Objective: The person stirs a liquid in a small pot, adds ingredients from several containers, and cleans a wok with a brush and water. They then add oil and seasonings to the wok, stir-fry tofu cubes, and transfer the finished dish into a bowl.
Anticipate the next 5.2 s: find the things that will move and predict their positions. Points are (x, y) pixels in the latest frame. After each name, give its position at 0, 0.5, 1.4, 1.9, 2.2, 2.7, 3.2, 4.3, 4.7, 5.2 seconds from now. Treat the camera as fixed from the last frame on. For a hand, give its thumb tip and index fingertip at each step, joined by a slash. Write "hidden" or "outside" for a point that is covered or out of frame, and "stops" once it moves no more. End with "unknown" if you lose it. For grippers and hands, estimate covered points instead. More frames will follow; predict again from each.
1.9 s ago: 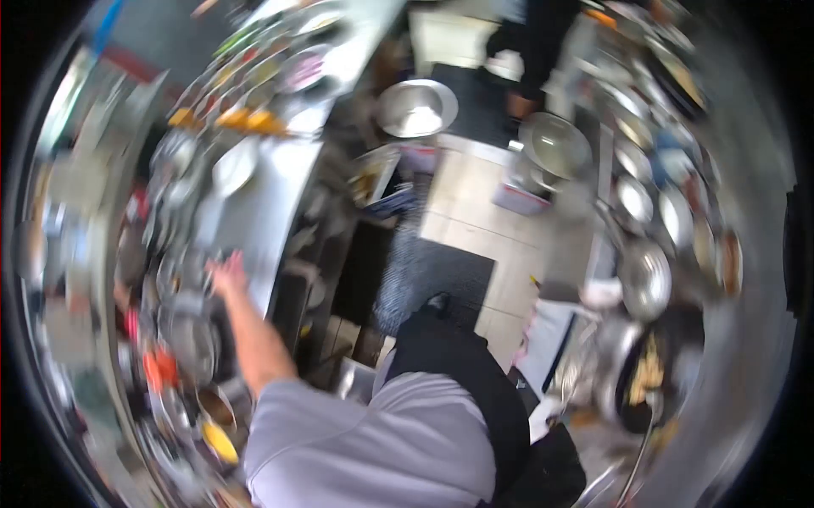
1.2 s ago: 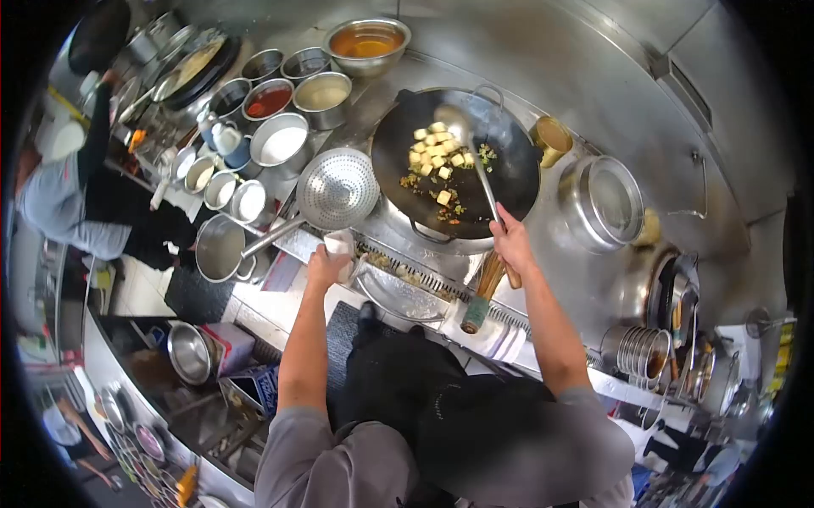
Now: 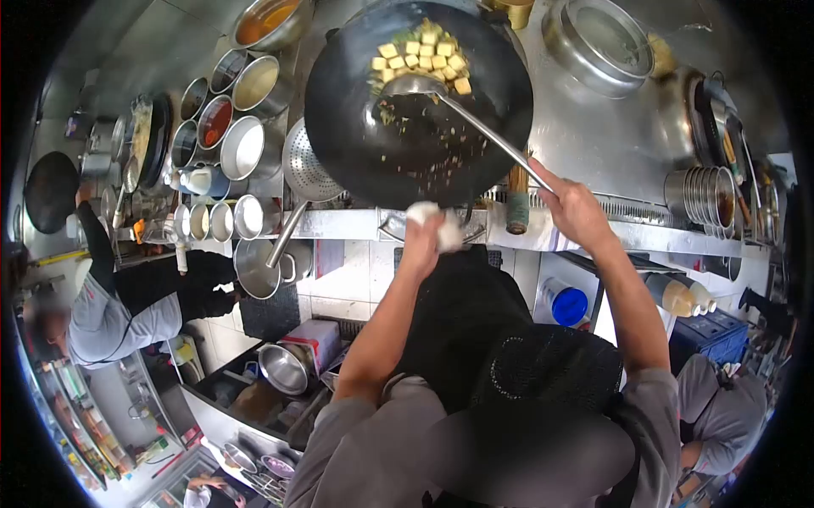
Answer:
black wok: (418, 107) (414, 118) (422, 117) (414, 66) (425, 95) (409, 116) (432, 103) (431, 102) (431, 86) (434, 93)
long steel ladle with wooden handle: (483, 131) (504, 178) (470, 137) (479, 68) (351, 163) (287, 178) (358, 240) (438, 228) (412, 244) (411, 222)
white cloth: (435, 226) (409, 209) (422, 242) (405, 206) (387, 211) (358, 212) (380, 204) (392, 210) (392, 216) (391, 190)
fried tofu cubes: (421, 60) (402, 128) (407, 70) (403, 63) (375, 85) (390, 80) (420, 92) (439, 87) (426, 131) (424, 96)
left hand: (438, 211)/(437, 205) (413, 198)/(417, 191) (433, 218)/(428, 206) (417, 181)/(407, 168) (405, 189)/(399, 177) (376, 185)/(380, 181) (394, 189)/(391, 176) (401, 177)/(409, 176) (408, 197)/(393, 177) (403, 166)/(408, 166)
right hand: (549, 200)/(538, 168) (604, 225)/(580, 190) (553, 222)/(549, 186) (525, 182)/(540, 138) (424, 177)/(428, 166) (452, 197)/(447, 181) (496, 214)/(499, 222) (511, 238)/(504, 202) (502, 254)/(492, 238) (510, 246)/(499, 211)

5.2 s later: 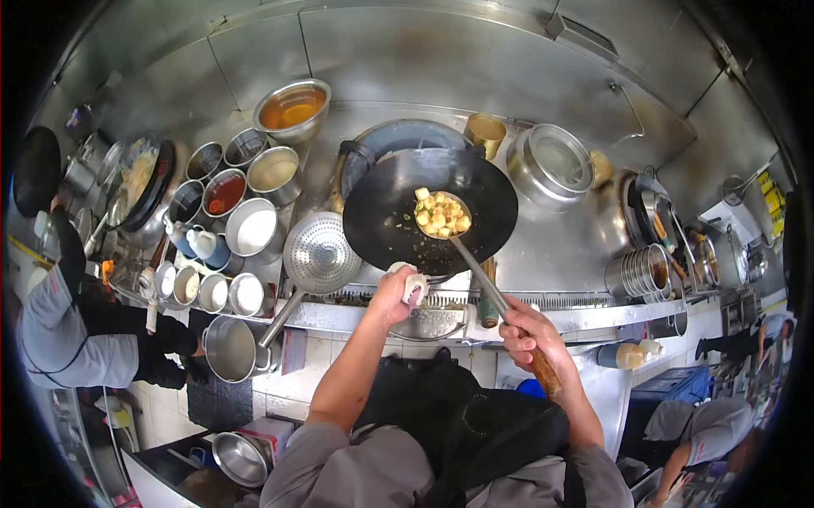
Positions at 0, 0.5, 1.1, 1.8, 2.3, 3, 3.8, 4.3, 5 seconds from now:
black wok: (430, 212) (422, 191) (420, 203) (418, 206) (420, 197) (428, 200) (430, 205) (412, 188) (416, 187)
long steel ladle with wooden handle: (483, 279) (475, 244) (490, 277) (476, 267) (485, 258) (484, 264) (452, 259) (457, 260) (382, 409)
white cloth: (410, 283) (389, 297) (411, 280) (405, 267) (397, 295) (400, 305) (409, 286) (408, 263) (382, 481)
fried tofu cubes: (440, 213) (421, 172) (447, 223) (431, 214) (440, 200) (434, 205) (400, 204) (411, 200) (312, 481)
left hand: (413, 267)/(415, 267) (401, 285)/(382, 267) (412, 267)/(408, 264) (404, 252)/(407, 253) (401, 282)/(389, 272) (408, 295)/(391, 279) (410, 274)/(400, 267) (406, 241)/(405, 244) (353, 465)/(360, 455)
right hand: (513, 310)/(499, 293) (504, 278)/(490, 259) (520, 306)/(507, 291) (498, 284)/(482, 273) (514, 276)/(505, 273) (510, 291)/(495, 276) (485, 281)/(468, 267) (488, 284)/(470, 268) (446, 394)/(416, 380)

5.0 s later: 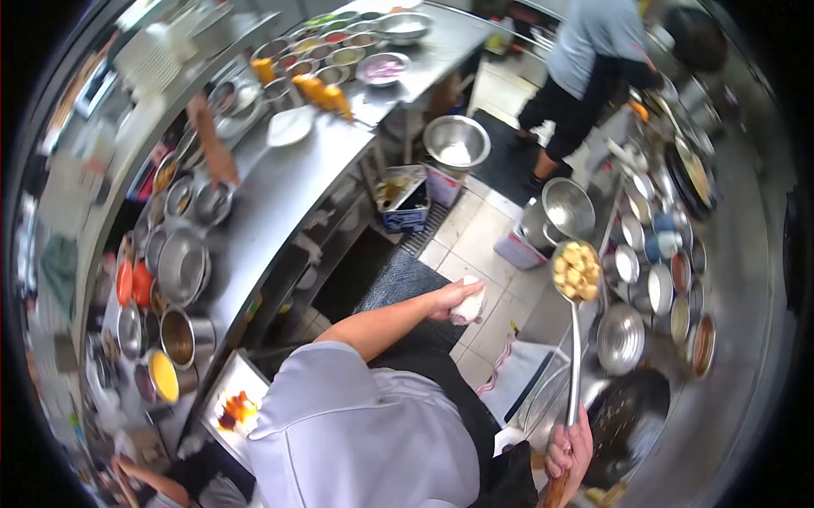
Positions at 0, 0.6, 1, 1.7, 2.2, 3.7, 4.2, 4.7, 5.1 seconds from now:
long steel ladle with wooden handle: (575, 362) (314, 137) (316, 138) (314, 116) (358, 150) outside outside outside outside
white cloth: (468, 301) (295, 245) (274, 223) (329, 150) (352, 137) (574, 341) stops
fried tofu cubes: (576, 271) (295, 107) (290, 124) stops
left hand: (484, 279)/(485, 291) (291, 226)/(299, 224) (273, 209)/(277, 208) (328, 131)/(335, 133) (354, 129)/(360, 133) (647, 384)/(662, 376) (619, 470)/(620, 467) (629, 424)/(635, 426) (594, 433)/(598, 432)
right hand: (577, 422)/(579, 399) (332, 154)/(334, 145) (338, 176)/(334, 154) (335, 162)/(328, 135) (372, 189)/(374, 159) outside outside outside outside

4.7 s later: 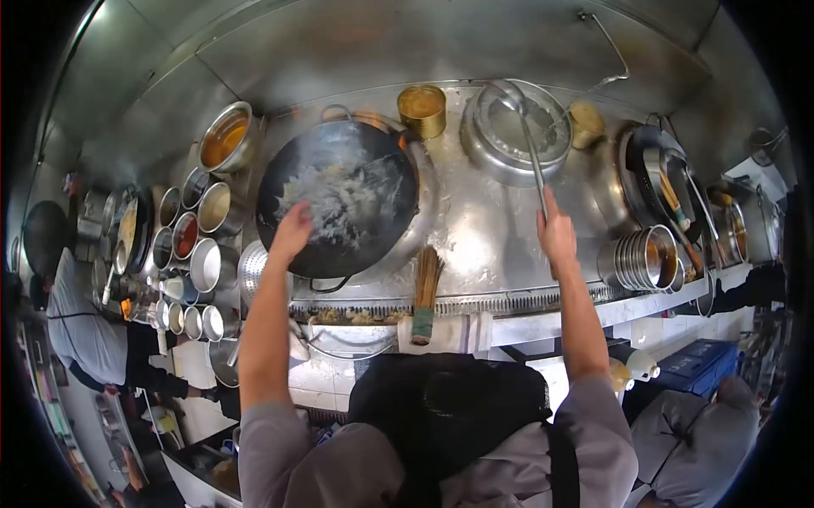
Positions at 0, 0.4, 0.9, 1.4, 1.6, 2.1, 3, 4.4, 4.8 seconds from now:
long steel ladle with wooden handle: (534, 165) (547, 172) (405, 222) (251, 290) (243, 287) (259, 276) (299, 263) (327, 267) (398, 316)
bamboo wok brush: (425, 295) (425, 295) (425, 292) (425, 290) (440, 287) (341, 219) (348, 193) (454, 206) (580, 241)
left hand: (311, 221)/(310, 203) (338, 280)/(335, 271) (394, 327)/(379, 293) (241, 331)/(224, 320) (219, 329)/(206, 316) (239, 324)/(234, 307) (289, 323)/(276, 307) (288, 350)/(291, 331) (334, 377)/(343, 355)
right hand: (538, 211)/(545, 184) (552, 184)/(557, 190) (413, 251)/(403, 242) (407, 308)/(424, 281) (420, 300)/(435, 283) (341, 243)/(346, 216) (369, 218)/(363, 186) (483, 208)/(471, 168) (600, 287)/(599, 240)

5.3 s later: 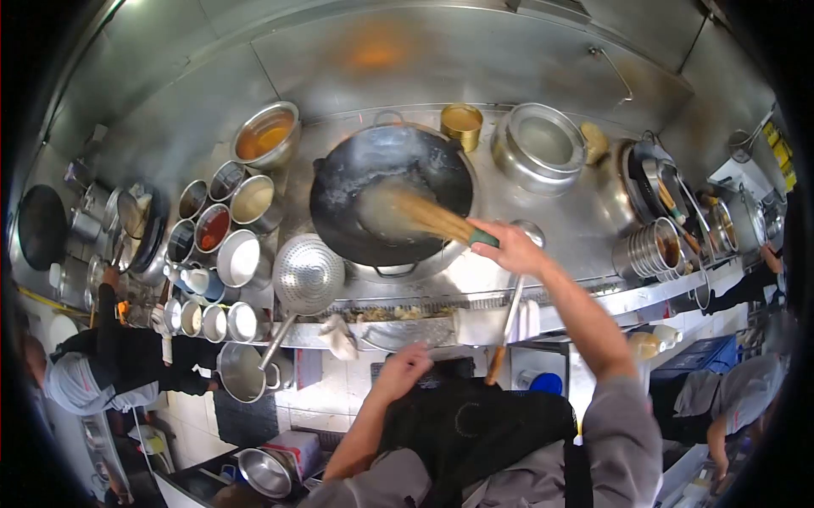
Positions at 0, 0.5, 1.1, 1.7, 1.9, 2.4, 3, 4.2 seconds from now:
white cloth: (337, 338) (335, 336) (360, 301) (388, 274) (387, 274) (385, 275) (385, 275) (402, 291)
bamboo wok brush: (439, 221) (416, 224) (462, 204) (497, 253) (433, 232) (406, 180) (407, 170) (506, 271)
left hand: (421, 360)/(417, 344) (337, 336)/(335, 326) (345, 281)/(370, 283) (393, 262)/(392, 260) (390, 260)/(389, 258) (385, 268)/(388, 262) (384, 268)/(388, 262) (405, 277)/(396, 272)
right hand: (482, 236)/(482, 210) (431, 232)/(431, 212) (475, 223)/(470, 202) (502, 292)/(513, 265) (459, 237)/(454, 215) (411, 196)/(414, 177) (416, 193)/(420, 172) (510, 309)/(521, 283)

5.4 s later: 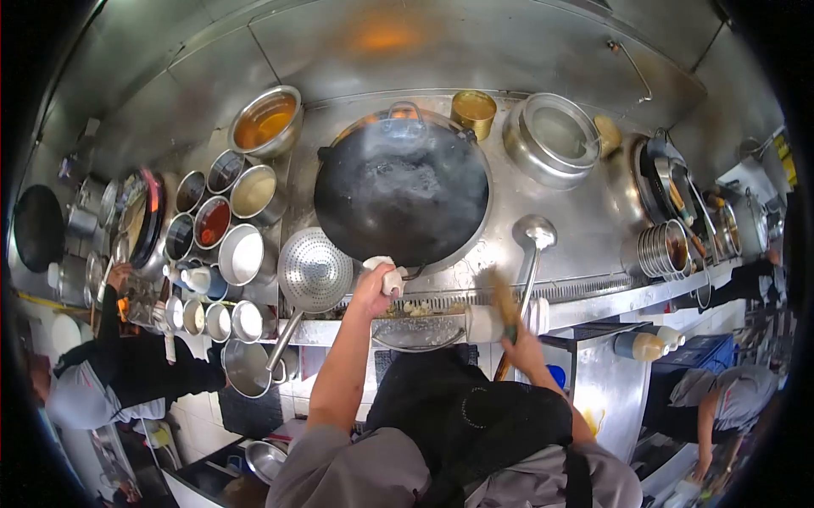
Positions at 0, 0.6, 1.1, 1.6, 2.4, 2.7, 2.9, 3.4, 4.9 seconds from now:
black wok: (401, 193) (452, 194) (398, 193) stops
white cloth: (385, 276) (406, 306) (384, 271) (379, 270) (378, 270) (378, 279) (388, 275) (340, 326) (336, 334)
bamboo wok brush: (504, 305) (426, 221) (477, 79) (397, 243) (436, 140) (456, 162) (425, 145) (558, 174) (504, 283)
left hand: (390, 260)/(390, 259) (413, 304)/(391, 285) (389, 265)/(379, 259) (383, 262)/(373, 256) (380, 259)/(370, 256) (373, 264)/(373, 262) (384, 259)/(384, 260) (345, 321)/(330, 310) (421, 345)/(416, 346)
right hand: (511, 326)/(532, 296) (434, 265)/(441, 225) (435, 120)/(463, 99) (430, 233)/(423, 210) (425, 179)/(432, 153) (468, 173)/(467, 149) (420, 184)/(432, 160) (524, 214)/(551, 199) (425, 350)/(434, 343)

